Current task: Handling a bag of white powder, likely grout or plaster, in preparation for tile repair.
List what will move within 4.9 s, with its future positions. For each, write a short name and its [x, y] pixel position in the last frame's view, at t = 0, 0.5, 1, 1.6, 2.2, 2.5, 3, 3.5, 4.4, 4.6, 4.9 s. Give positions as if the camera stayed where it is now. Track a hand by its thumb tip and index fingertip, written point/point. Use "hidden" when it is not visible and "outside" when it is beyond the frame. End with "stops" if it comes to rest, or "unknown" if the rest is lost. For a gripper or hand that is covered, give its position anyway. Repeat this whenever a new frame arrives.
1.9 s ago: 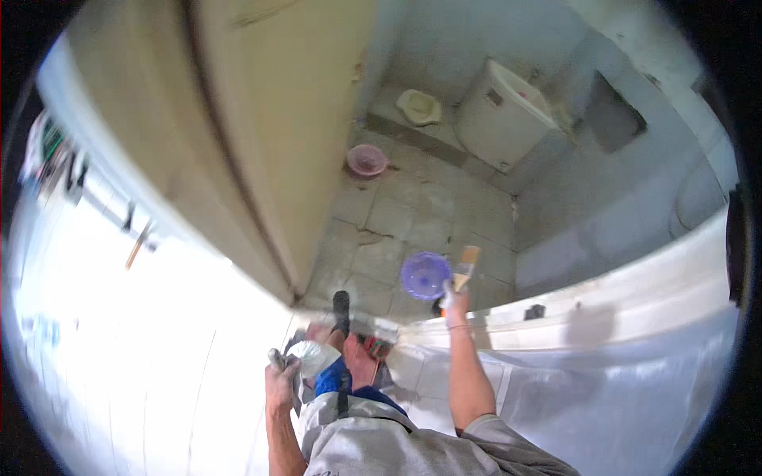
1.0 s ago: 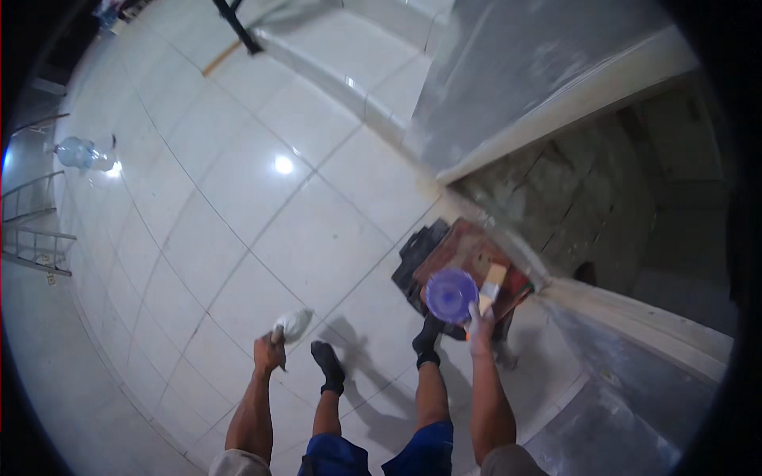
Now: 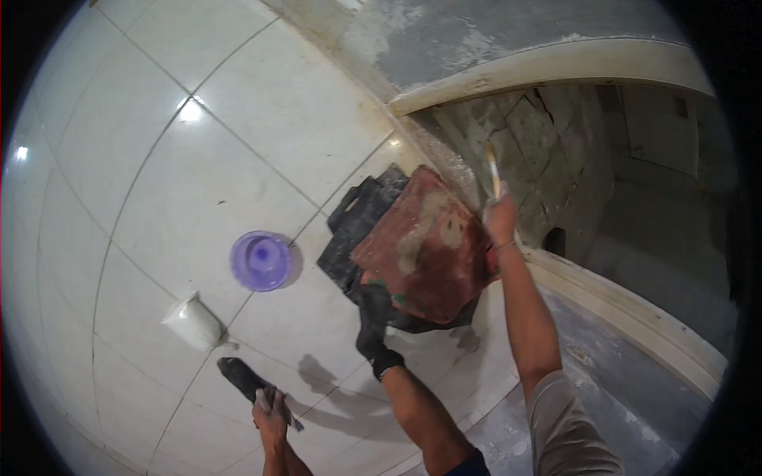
paintbrush with orange-tipped handle: [495, 181] [497, 196] [555, 216] [622, 280] [651, 264] [676, 176] [625, 146] [597, 188] [366, 286] [334, 283] [417, 256]
wood-handled putty knife: [267, 405] [321, 438] [289, 445] [297, 436] [299, 430] [291, 427] [284, 421] [264, 411] [242, 333] [236, 313] [234, 317]
left hand: [274, 394]/[274, 393] [328, 426]/[327, 428] [306, 436]/[305, 434] [309, 420]/[310, 421] [309, 419]/[312, 423] [301, 417]/[302, 426] [295, 411]/[295, 414] [280, 397]/[282, 401] [248, 335]/[242, 335] [242, 315]/[234, 314] [243, 319]/[234, 318]
right hand: [485, 199]/[493, 185] [504, 207]/[504, 205] [557, 229]/[557, 225] [625, 281]/[627, 279] [651, 279]/[649, 270] [654, 212]/[655, 207] [623, 167]/[623, 174] [598, 200]/[604, 205] [386, 297]/[389, 305] [355, 298]/[356, 310] [456, 271]/[464, 266]

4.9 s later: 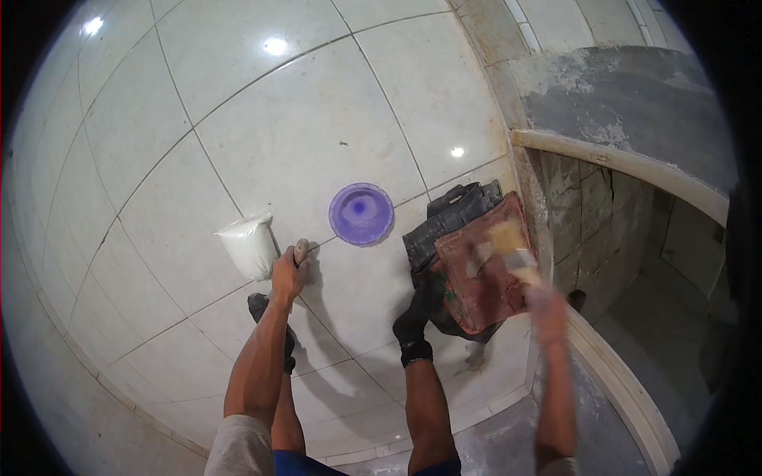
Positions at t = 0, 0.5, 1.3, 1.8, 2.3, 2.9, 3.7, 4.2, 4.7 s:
plastic bag of white powder: [249, 246] [249, 246] [249, 246] [256, 249] [228, 256] [216, 243] [210, 243] [210, 242] [219, 235]
paintbrush with orange-tipped handle: [522, 264] [550, 319] [409, 177] stops
wood-handled putty knife: [300, 255] [302, 259] [214, 296] [217, 283] [182, 296] stops
small pinkish plastic pouch: hidden [316, 275] [278, 267] stops
left hand: [309, 260]/[298, 256] [318, 260]/[309, 257] [225, 290]/[215, 290] [235, 287]/[224, 285] [255, 295]/[245, 281] [250, 263]/[239, 250] [237, 255]/[236, 245] [238, 248]/[234, 237] [235, 232]/[236, 227]
right hand: [528, 290]/[532, 288] [558, 331]/[563, 324] [455, 195]/[460, 196] [281, 282]/[288, 276] [264, 288]/[272, 280] [243, 259]/[250, 255] [244, 249]/[240, 244] [243, 240]/[244, 231] [237, 233]/[239, 214]

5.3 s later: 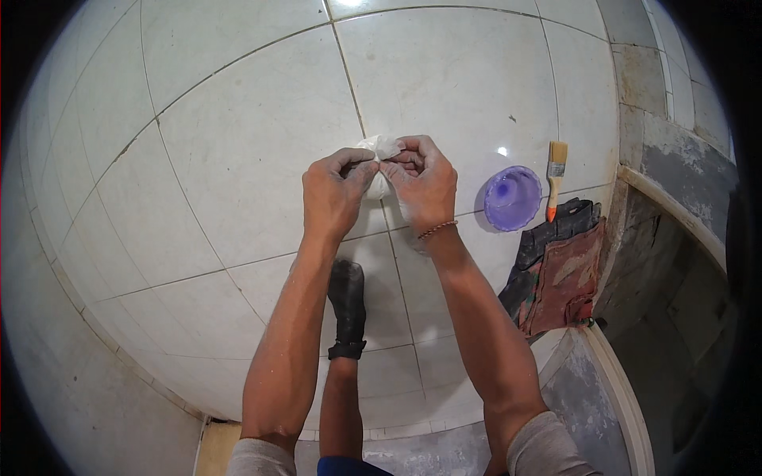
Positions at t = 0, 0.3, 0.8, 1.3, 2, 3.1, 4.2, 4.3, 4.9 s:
plastic bag of white powder: [376, 167] [375, 164] [369, 169] [369, 172] [361, 175] [351, 177] [353, 178] [350, 178] [346, 179]
left hand: [370, 165]/[367, 163] [372, 169]/[365, 173] [368, 182]/[374, 180] [374, 197]/[368, 188] [357, 205]/[349, 200] [358, 213]/[345, 205] [360, 223]/[354, 200] [354, 219]/[349, 200] [341, 222]/[336, 217]
right hand: [384, 162]/[395, 147] [386, 169]/[392, 154] [387, 182]/[386, 170] [385, 198]/[390, 184] [381, 179]/[379, 168] [370, 204]/[367, 202] [369, 206]/[378, 199] [368, 206]/[375, 201] [357, 216]/[349, 202]

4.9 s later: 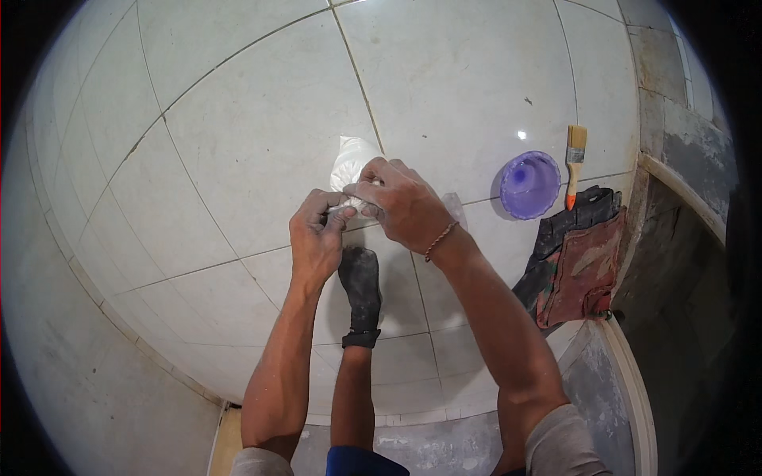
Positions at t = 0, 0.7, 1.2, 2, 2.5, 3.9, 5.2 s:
plastic bag of white powder: [355, 167] [334, 167] [333, 167] [339, 163] [341, 158] [342, 172] [349, 162]
left hand: [350, 211]/[346, 206] [316, 212]/[310, 205] [312, 209]/[309, 204] [323, 194]/[322, 183] [327, 190]/[324, 191] [332, 174]/[314, 156] [328, 183]/[318, 174]
right hand: [366, 205]/[357, 190] [340, 211]/[334, 201] [327, 204]/[327, 193] [341, 205]/[343, 191] [335, 192]/[327, 178] [346, 170]/[342, 150] [340, 190]/[343, 191]

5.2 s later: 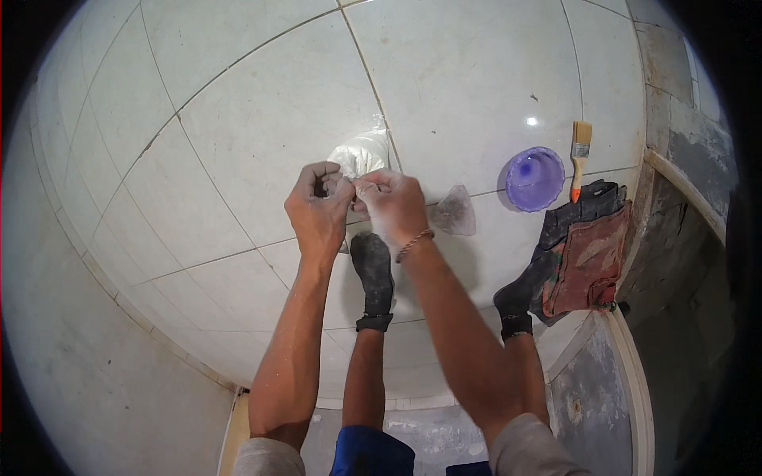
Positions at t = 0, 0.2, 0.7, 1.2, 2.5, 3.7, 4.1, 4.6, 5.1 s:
plastic bag of white powder: [360, 159] [357, 159] [355, 159] [351, 159] [357, 155] [365, 158] [354, 160] [358, 165] [368, 176]
left hand: [340, 180]/[331, 171] [348, 185]/[338, 174] [357, 192]/[349, 178] [354, 196]/[346, 175] [357, 189]/[349, 171] [347, 172]/[333, 154] [341, 179]/[335, 180] [346, 208]/[341, 197] [358, 227]/[355, 212]
right hand: [352, 185]/[355, 186] [357, 178]/[358, 184] [361, 178]/[358, 184] [353, 178]/[355, 176] [361, 181]/[358, 174] [361, 185]/[357, 174] [356, 180]/[355, 170] [369, 192]/[372, 180] [382, 168]/[394, 166]

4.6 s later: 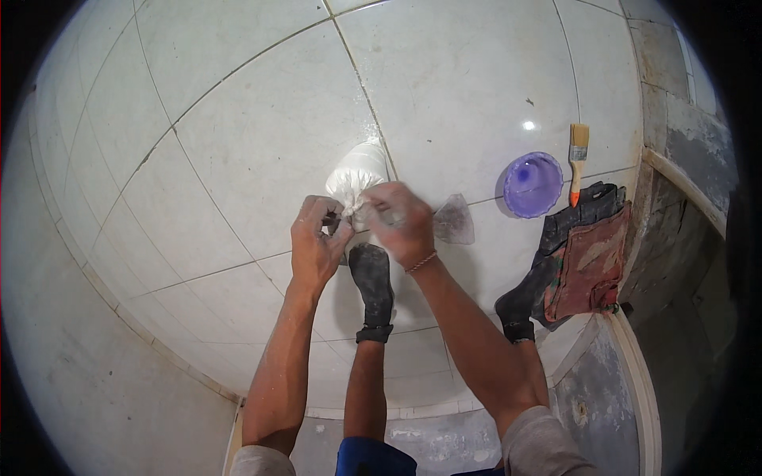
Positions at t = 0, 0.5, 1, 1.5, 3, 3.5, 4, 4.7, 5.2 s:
plastic bag of white powder: [357, 176] [368, 186] [362, 175] [364, 175] [369, 181] [372, 184] [369, 185] [532, 243] [539, 232]
left hand: [346, 220]/[340, 209] [358, 238]/[355, 224] [349, 216]/[345, 209] [351, 209]/[346, 210] [371, 230]/[364, 220] [359, 220]/[343, 205] [352, 171]/[343, 163] [546, 251]/[512, 227] [550, 245]/[521, 213]
right hand: [369, 204]/[372, 191] [382, 178]/[393, 176] [368, 220]/[362, 205] [361, 225]/[349, 215] [373, 219]/[378, 217] [385, 197]/[407, 172] [355, 200]/[390, 166] [542, 255]/[540, 223] [566, 229]/[545, 205]

